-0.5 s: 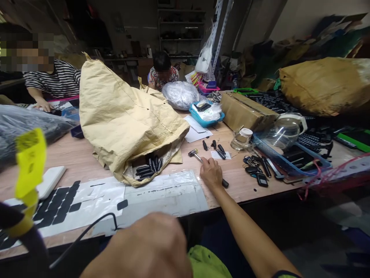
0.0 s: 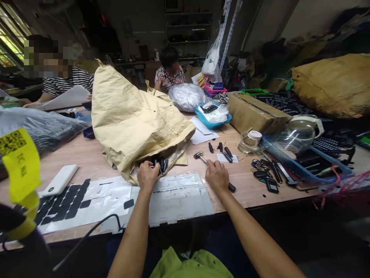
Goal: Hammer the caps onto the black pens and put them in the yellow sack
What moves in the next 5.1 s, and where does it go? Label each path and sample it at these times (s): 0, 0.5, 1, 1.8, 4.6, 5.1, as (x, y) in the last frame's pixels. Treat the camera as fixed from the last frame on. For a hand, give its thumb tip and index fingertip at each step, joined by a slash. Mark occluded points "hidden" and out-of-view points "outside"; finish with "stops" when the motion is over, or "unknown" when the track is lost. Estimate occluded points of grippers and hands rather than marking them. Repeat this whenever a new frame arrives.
left hand: (156, 164)/(154, 165) (162, 168)/(163, 167) (161, 164)/(156, 165) (178, 183)/(179, 180) (188, 237)/(189, 229) (166, 162)/(166, 165)

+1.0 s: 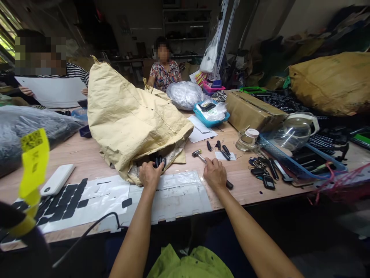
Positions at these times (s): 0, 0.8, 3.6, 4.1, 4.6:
left hand: (159, 163)/(155, 164) (176, 181)/(178, 178) (186, 235)/(188, 226) (164, 161)/(165, 164) (160, 160)/(160, 161)

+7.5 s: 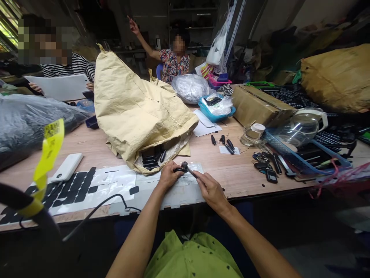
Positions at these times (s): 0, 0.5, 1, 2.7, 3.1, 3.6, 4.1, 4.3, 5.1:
small hammer with black handle: (197, 178) (197, 176) (214, 163) (211, 161) (211, 161) (211, 160) (210, 160) (210, 157) (198, 179)
black pen: hidden hidden hidden hidden hidden (172, 164) (180, 171) stops
right hand: (199, 179)/(190, 171) (199, 179)/(191, 171) (208, 160)/(205, 156) (207, 158)/(205, 154) (207, 158)/(205, 154) (206, 158)/(205, 154) (206, 157)/(204, 152) (208, 158)/(203, 152) (200, 181)/(192, 172)

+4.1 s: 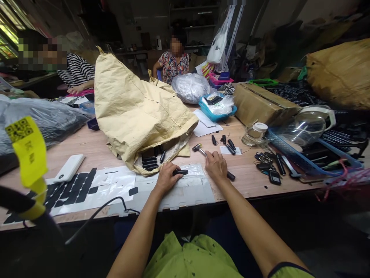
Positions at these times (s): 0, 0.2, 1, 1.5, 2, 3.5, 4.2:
small hammer with black handle: (212, 161) (211, 158) (199, 179) (208, 165) (212, 162) (211, 162) (199, 175)
black pen: hidden hidden hidden hidden hidden (170, 159) (184, 172)
left hand: (180, 175)/(181, 170) (181, 174)/(182, 171) (182, 173)/(183, 172) (181, 173)/(182, 172) (183, 178)/(185, 177) (169, 163)/(169, 160) (182, 174)/(183, 171)
right hand: (208, 157)/(205, 152) (209, 158)/(204, 152) (200, 181)/(192, 173) (208, 165)/(202, 159) (208, 159)/(205, 154) (207, 159)/(205, 154) (201, 174)/(193, 164)

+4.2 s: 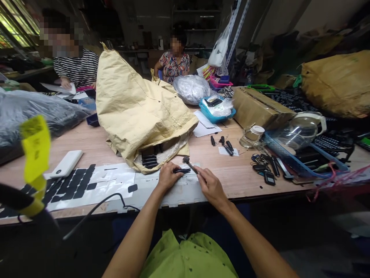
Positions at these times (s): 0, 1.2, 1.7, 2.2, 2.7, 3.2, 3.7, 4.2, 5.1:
small hammer with black handle: (198, 174) (212, 160) (211, 159) stops
black pen: (182, 171) (182, 171) (202, 225) hidden hidden hidden hidden hidden hidden
black pen: hidden hidden hidden hidden hidden (168, 155) (182, 171) stops
left hand: (181, 173)/(181, 170) (181, 174)/(181, 172) (199, 223)/(199, 221) (188, 236)/(189, 229) (163, 150)/(164, 153) (168, 157)/(167, 157) (180, 175)/(181, 172) (177, 173)/(179, 170) (177, 174)/(178, 170)
right hand: (200, 173)/(192, 164) (208, 157)/(204, 152) (206, 156)/(204, 150) stops

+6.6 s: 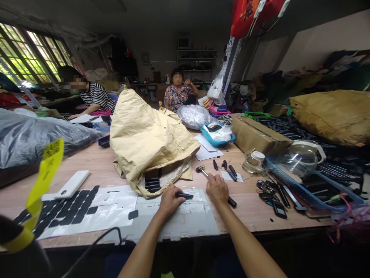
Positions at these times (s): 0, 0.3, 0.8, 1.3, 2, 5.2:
small hammer with black handle: (214, 184) (214, 184) (215, 184) (215, 185) (198, 203) (216, 191)
left hand: (182, 199)/(183, 195) (182, 199)/(183, 194) (182, 198)/(183, 195) (183, 199)/(184, 193) (184, 197)/(183, 195) outside
right hand: (210, 181)/(208, 175) (210, 181)/(208, 175) (210, 181)/(207, 175) (210, 179)/(208, 174) (199, 207)/(190, 196) (210, 186)/(207, 179)

